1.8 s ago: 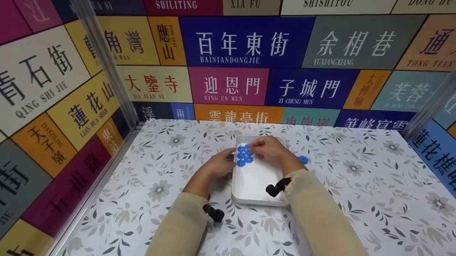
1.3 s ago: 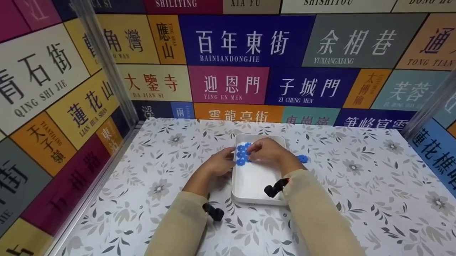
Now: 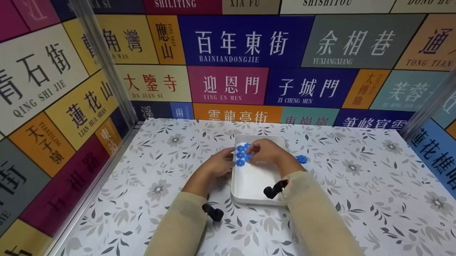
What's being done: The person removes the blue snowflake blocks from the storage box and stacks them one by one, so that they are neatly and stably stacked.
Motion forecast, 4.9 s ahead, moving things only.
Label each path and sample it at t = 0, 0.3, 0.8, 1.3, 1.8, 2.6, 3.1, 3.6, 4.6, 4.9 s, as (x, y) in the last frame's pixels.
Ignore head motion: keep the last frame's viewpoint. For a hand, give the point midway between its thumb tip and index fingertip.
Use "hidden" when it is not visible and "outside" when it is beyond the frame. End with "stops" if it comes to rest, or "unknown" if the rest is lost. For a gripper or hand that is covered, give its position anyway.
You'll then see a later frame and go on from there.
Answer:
blue snowflake block: (248, 157) (249, 156) (251, 133) (284, 142) (303, 149) (302, 156) stops
right hand: (253, 154) (252, 146) (258, 126) (291, 135) (310, 143) (310, 151) (310, 151) (310, 152) (307, 145) (292, 141)

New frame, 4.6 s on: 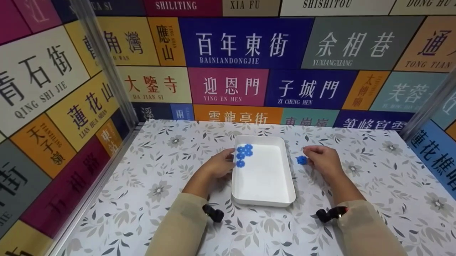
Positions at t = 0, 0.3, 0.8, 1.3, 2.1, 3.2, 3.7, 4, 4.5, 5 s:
blue snowflake block: (249, 153) (249, 153) (249, 153) (249, 153) (249, 153) (249, 153) (249, 153) (250, 153) (251, 140) (274, 145)
right hand: (307, 146) (292, 142) (274, 139) (258, 133) (254, 142) (253, 150) (254, 150) (252, 144) (259, 134) (281, 138)

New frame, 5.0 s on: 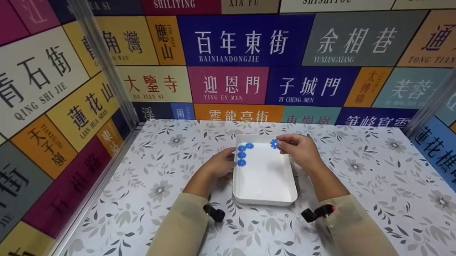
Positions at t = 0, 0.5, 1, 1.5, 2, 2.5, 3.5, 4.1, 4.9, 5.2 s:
blue snowflake block: (275, 144) (304, 149) (305, 156) (304, 157) (304, 157) (304, 157) hidden (304, 157) stops
right hand: (282, 137) (310, 142) (313, 148) (312, 149) (312, 149) (312, 148) (286, 136) (263, 122) (257, 137) (256, 140)

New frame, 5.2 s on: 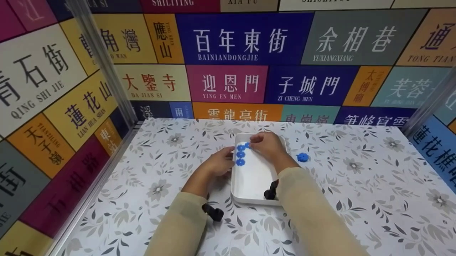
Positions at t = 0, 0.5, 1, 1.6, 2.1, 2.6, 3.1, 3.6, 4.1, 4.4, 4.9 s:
blue snowflake block: (248, 145) (249, 146) (250, 147) (250, 136) (276, 131) (301, 141) (307, 151) (305, 154) stops
right hand: (255, 139) (254, 141) (255, 142) (255, 130) (282, 124) (308, 135) (314, 144) stops

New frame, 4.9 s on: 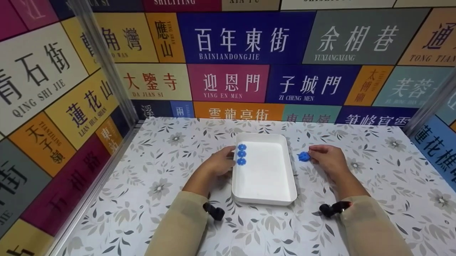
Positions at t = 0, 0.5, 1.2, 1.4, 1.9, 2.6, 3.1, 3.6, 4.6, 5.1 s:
blue snowflake block: (242, 161) (242, 161) (242, 161) (242, 161) (242, 161) (242, 161) (241, 162) (241, 161) (243, 151) (268, 137)
right hand: (313, 146) (301, 138) (264, 124) (257, 124) (252, 131) (247, 153) (247, 158) (248, 158) (249, 144) (273, 131)

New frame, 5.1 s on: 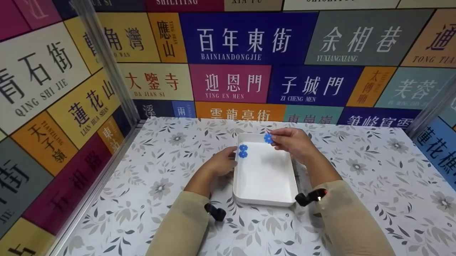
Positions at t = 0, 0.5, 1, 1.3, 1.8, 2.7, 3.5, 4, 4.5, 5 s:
blue snowflake block: (269, 138) (300, 144) (308, 153) (308, 154) stops
right hand: (275, 132) (307, 139) (315, 146) (315, 147) (315, 148) (314, 149) (307, 140) (282, 135) (261, 125) (254, 131)

